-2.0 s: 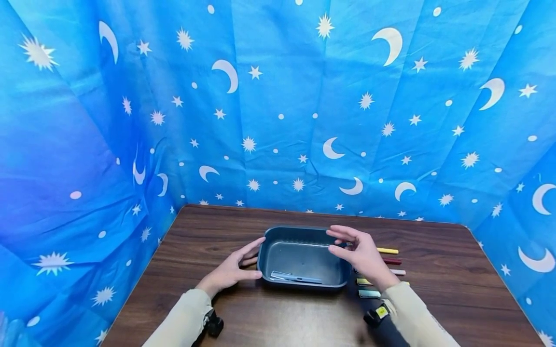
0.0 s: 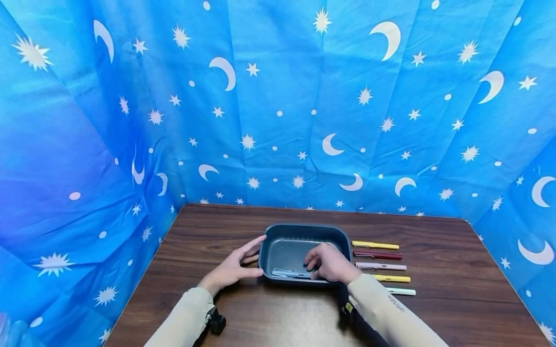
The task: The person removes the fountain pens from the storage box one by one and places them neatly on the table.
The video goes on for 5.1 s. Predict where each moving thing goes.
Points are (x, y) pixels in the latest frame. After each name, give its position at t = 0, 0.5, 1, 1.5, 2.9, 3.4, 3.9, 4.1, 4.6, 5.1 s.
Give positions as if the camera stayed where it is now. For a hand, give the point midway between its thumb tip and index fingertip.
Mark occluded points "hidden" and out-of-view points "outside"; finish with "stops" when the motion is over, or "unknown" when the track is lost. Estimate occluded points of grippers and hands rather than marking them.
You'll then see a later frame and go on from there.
blue fountain pen: (297, 273) (298, 272) (297, 266) (297, 264) (301, 252) (314, 247) (325, 247) (330, 248) (348, 255) (378, 269)
right hand: (295, 268) (298, 269) (295, 264) (296, 260) (296, 250) (310, 248) (321, 247) (326, 248) (345, 254) (375, 269)

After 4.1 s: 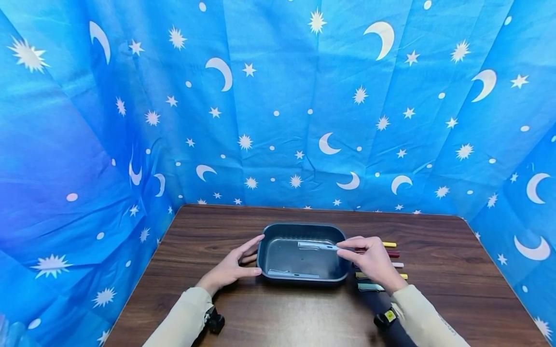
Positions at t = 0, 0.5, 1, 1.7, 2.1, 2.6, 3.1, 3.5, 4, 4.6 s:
blue fountain pen: (328, 247) (345, 253) (375, 266) (386, 289) (386, 298) stops
right hand: (323, 247) (342, 252) (373, 267) (384, 287) (385, 293) (385, 300) (384, 300) (384, 299) (382, 299) (383, 293)

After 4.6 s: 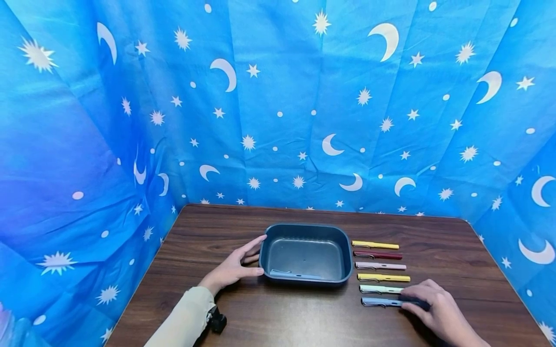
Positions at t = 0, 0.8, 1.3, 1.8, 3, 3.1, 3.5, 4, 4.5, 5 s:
blue fountain pen: (388, 303) (410, 304) stops
light blue fountain pen: (296, 276) (296, 276) (296, 276) (296, 276) (297, 276) (296, 275) (295, 268) (296, 261) (296, 249) (303, 247)
right hand: (385, 295) (345, 243) (311, 237) (296, 250) (295, 268) (294, 268) (293, 263) (293, 258) (291, 249) (298, 245)

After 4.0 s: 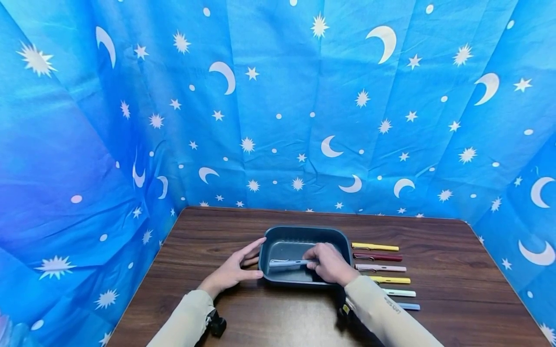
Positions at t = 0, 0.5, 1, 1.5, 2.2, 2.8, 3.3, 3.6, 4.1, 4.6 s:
light blue fountain pen: (295, 263) (296, 251) (302, 249) (308, 250) (312, 247) (320, 252) (338, 255) (351, 259) (373, 270) (393, 288)
right hand: (292, 260) (291, 251) (297, 247) (302, 248) (305, 245) (314, 252) (332, 255) (344, 258) (366, 268) (385, 283)

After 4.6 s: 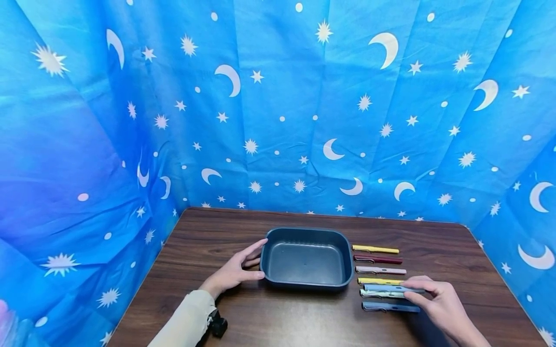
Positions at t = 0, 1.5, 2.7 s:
light blue fountain pen: (394, 289) (395, 322) (394, 321)
right hand: (386, 285) (391, 318) (389, 318)

